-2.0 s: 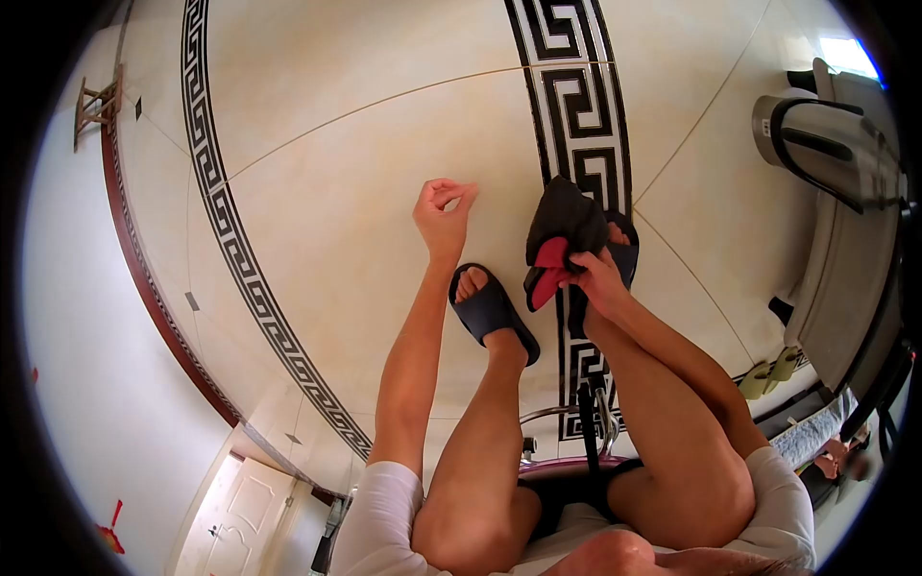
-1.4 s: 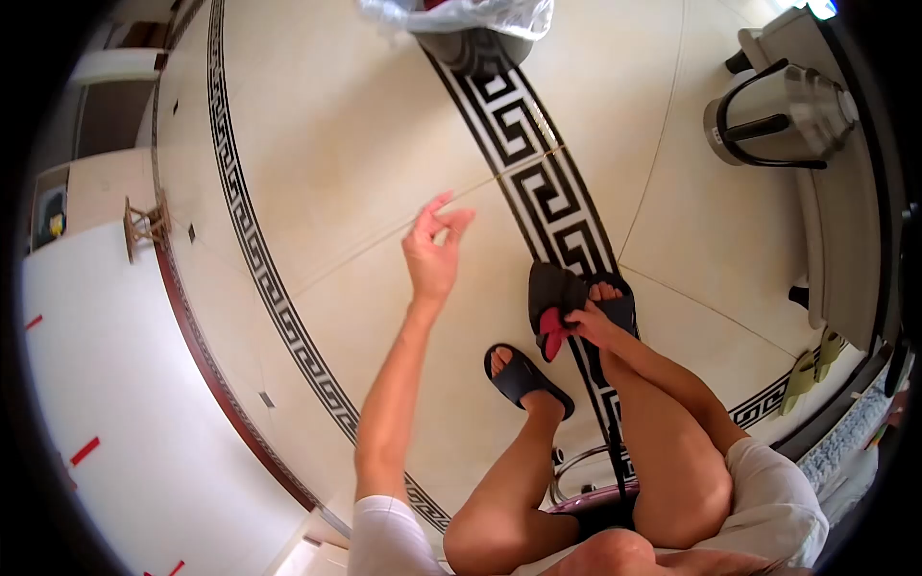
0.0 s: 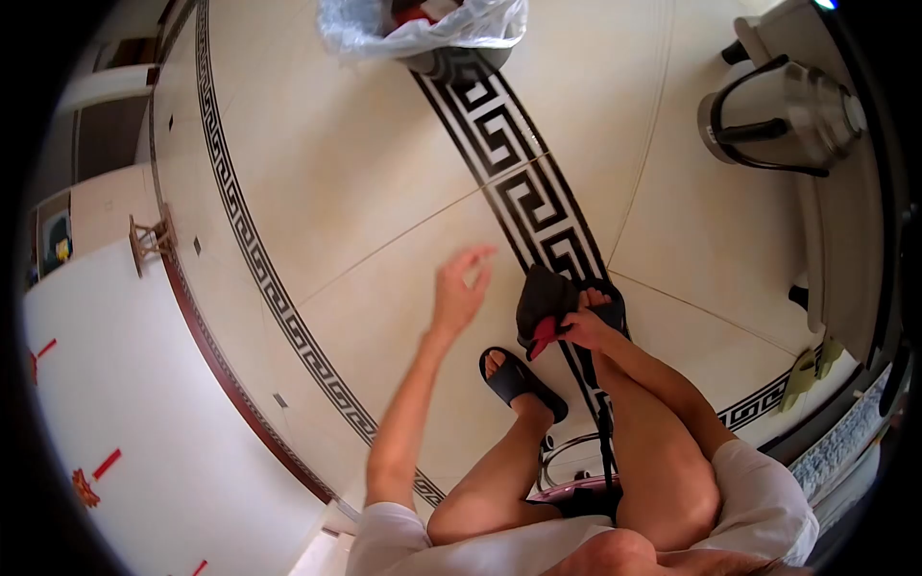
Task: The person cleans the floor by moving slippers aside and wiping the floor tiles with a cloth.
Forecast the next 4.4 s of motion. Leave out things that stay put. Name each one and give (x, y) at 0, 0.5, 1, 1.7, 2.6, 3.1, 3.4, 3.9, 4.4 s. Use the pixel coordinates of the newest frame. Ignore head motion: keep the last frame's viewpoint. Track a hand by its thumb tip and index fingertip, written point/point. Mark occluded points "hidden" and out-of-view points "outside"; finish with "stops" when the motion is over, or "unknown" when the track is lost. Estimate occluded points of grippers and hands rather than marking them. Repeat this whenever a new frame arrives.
red and dark gray cloth: (545, 307) (543, 318) (518, 341) (508, 363) (470, 303) (448, 287) stops
left hand: (488, 263)/(492, 250) (522, 335)/(514, 317) (495, 373)/(490, 368) (466, 415)/(456, 391) (453, 369)/(433, 350) (407, 353)/(409, 339) (444, 314)/(435, 299) (472, 228)/(449, 213) (471, 233)/(467, 235)
right hand: (559, 320)/(554, 310) (551, 335)/(541, 306) (542, 346)/(536, 324) (543, 369)/(532, 324) (521, 342)/(520, 309) (493, 288)/(487, 269) (496, 282)/(478, 259) (528, 316)/(504, 296) (553, 327)/(533, 310)

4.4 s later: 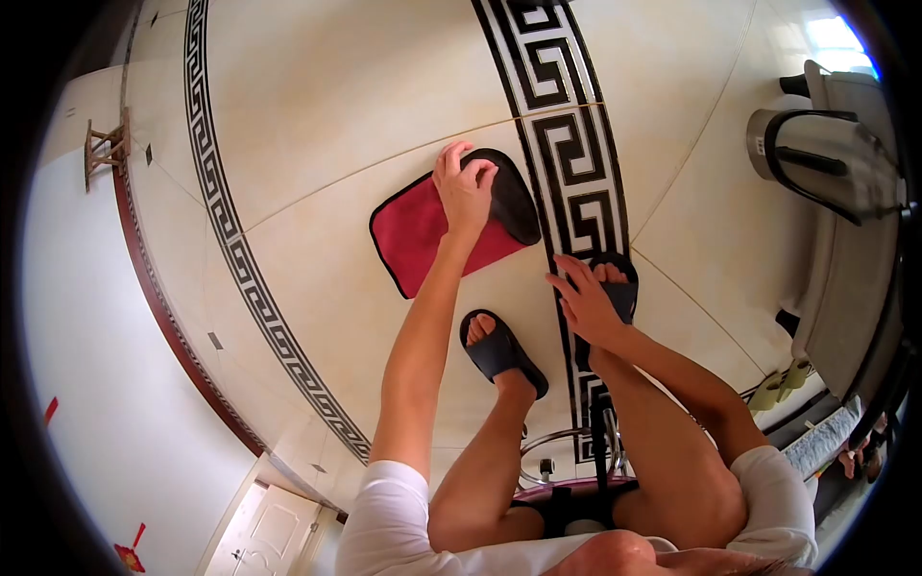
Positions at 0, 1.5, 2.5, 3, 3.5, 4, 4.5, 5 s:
left hand: (493, 169)/(488, 169) (467, 143)/(462, 136) (451, 138)/(448, 140) (476, 184)/(477, 146) (457, 136)/(462, 101) (459, 134)/(471, 103) (469, 154)/(470, 143) (469, 144)/(465, 146)
right hand: (567, 300)/(551, 276) (579, 315)/(567, 298) stops

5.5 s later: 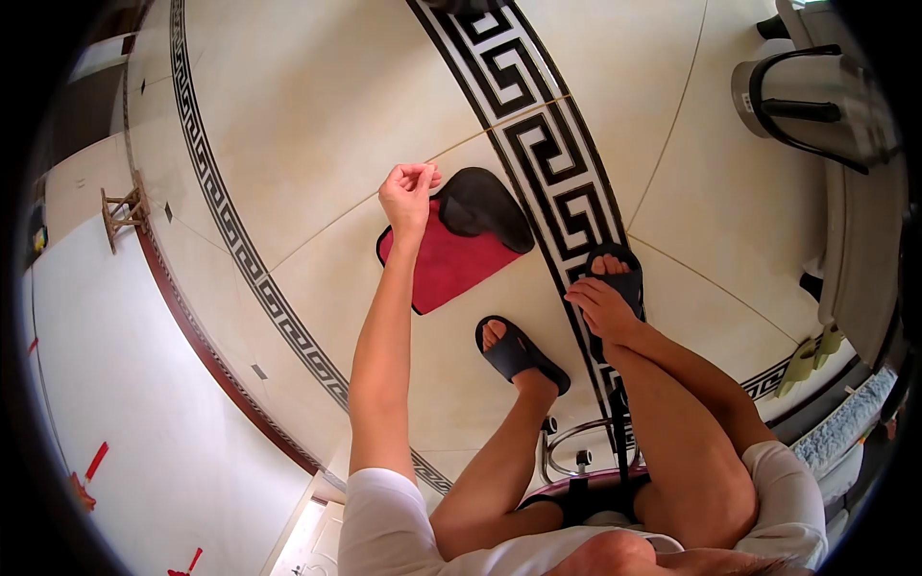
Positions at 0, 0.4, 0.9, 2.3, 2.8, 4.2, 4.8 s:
red and dark gray cloth: (457, 240) (457, 240) (457, 240) (457, 301) (389, 142) (421, 245) (457, 403)
left hand: (428, 163)/(423, 168) outside outside (431, 304)/(436, 287) (401, 175)/(389, 148) (387, 264)/(397, 241) (491, 423)/(469, 411)
right hand: (581, 309)/(569, 297) (582, 313)/(572, 301) (585, 311)/(576, 302) (517, 282)/(488, 270) (473, 154)/(451, 137) (491, 249)/(463, 228) (473, 383)/(473, 379)

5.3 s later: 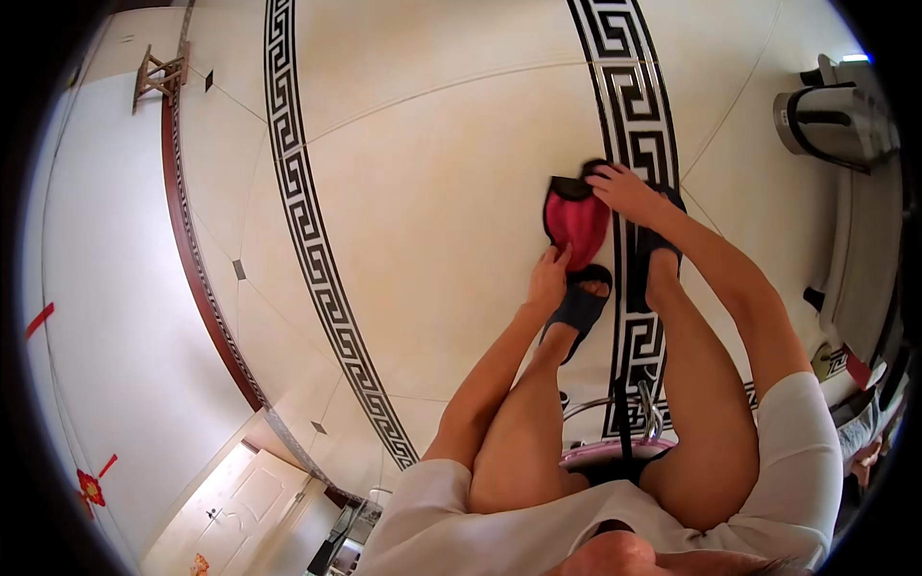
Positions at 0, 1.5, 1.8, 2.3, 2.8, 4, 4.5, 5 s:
red and dark gray cloth: (576, 219) (555, 234) (567, 224) (658, 154) (695, 88) (713, 98) (710, 83) (679, 26)
left hand: (559, 273)/(567, 244) (552, 291)/(543, 271) (560, 289)/(552, 268) (675, 214)/(664, 182) (683, 158)/(680, 126) (560, 301)/(558, 284) (594, 151)/(598, 135) (650, 5)/outside
right hand: (609, 196)/(594, 189) (578, 243)/(554, 234) (586, 237)/(566, 231) (660, 165)/(650, 159) (695, 112)/(682, 83) (755, 249)/(760, 208) (728, 125)/(707, 92) (690, 71)/(664, 30)

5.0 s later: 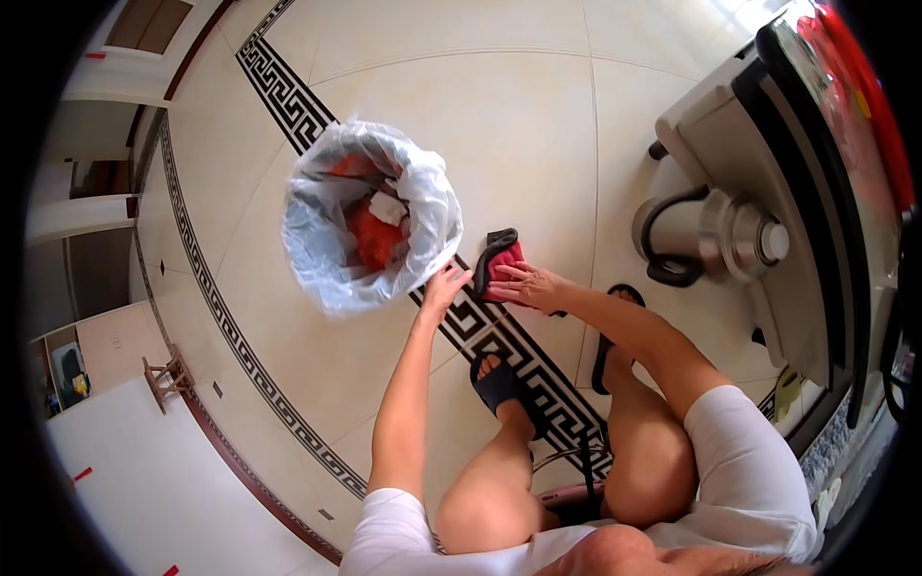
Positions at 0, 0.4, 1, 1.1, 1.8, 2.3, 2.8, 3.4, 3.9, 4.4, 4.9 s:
red and dark gray cloth: (503, 268) (467, 231) (536, 73) (577, 72) (489, 260) (597, 96) (505, 94) (535, 306) (556, 251) (548, 266) (565, 340)
trash bin with white liner: (372, 216) (326, 200) stops
left hand: (469, 272)/(453, 255) (429, 233)/(404, 222) (452, 280)/(409, 233) (449, 280)/(409, 231) (442, 276)/(409, 231) (442, 279)/(409, 232) (447, 279)/(409, 232) (447, 280)/(409, 230) (447, 280)/(413, 235) (449, 281)/(429, 249) (514, 416)/(517, 400)
right hand: (532, 306)/(491, 293) (504, 263)/(463, 257) (519, 88)/(530, 55) (557, 78)/(581, 55) (479, 271)/(478, 253) (590, 84)/(604, 65) (496, 117)/(484, 85) (559, 320)/(541, 330) (571, 254)/(545, 230) (563, 289)/(542, 278) (577, 359)/(568, 361)

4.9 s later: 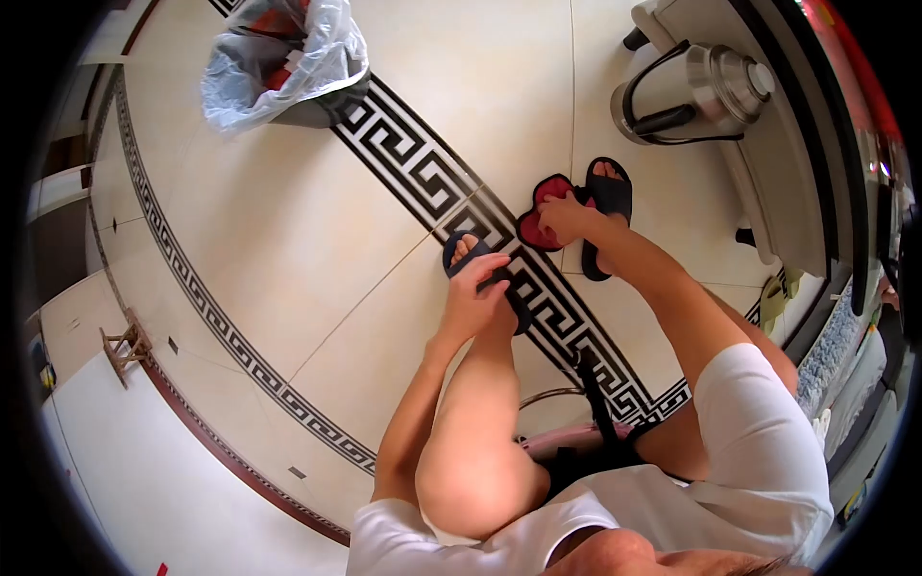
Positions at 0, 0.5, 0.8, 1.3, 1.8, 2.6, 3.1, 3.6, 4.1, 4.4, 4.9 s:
red and dark gray cloth: (549, 213) (571, 221) (632, 260) (713, 302) (742, 334) (640, 455) (676, 429) (747, 355) (725, 394) (729, 390) hidden
left hand: (504, 282)/(506, 259) (653, 456)/(667, 408) (648, 425)/(669, 377) (687, 431)/(700, 395) (669, 416)/(684, 387) (734, 417)/(746, 399) (743, 429)/(749, 408) (745, 369)/(749, 366) (768, 312)/(775, 316) (778, 315)/(790, 306) (774, 312)/(784, 295)
right hand: (564, 235)/(553, 238) (575, 252)/(565, 245) (632, 285)/(628, 283) (702, 307)/(699, 305) (745, 335)/(744, 312) (650, 456)/(648, 457) (681, 418)/(688, 427) (734, 352)/(751, 346) (720, 385)/(735, 392) (723, 381)/(739, 388) unknown

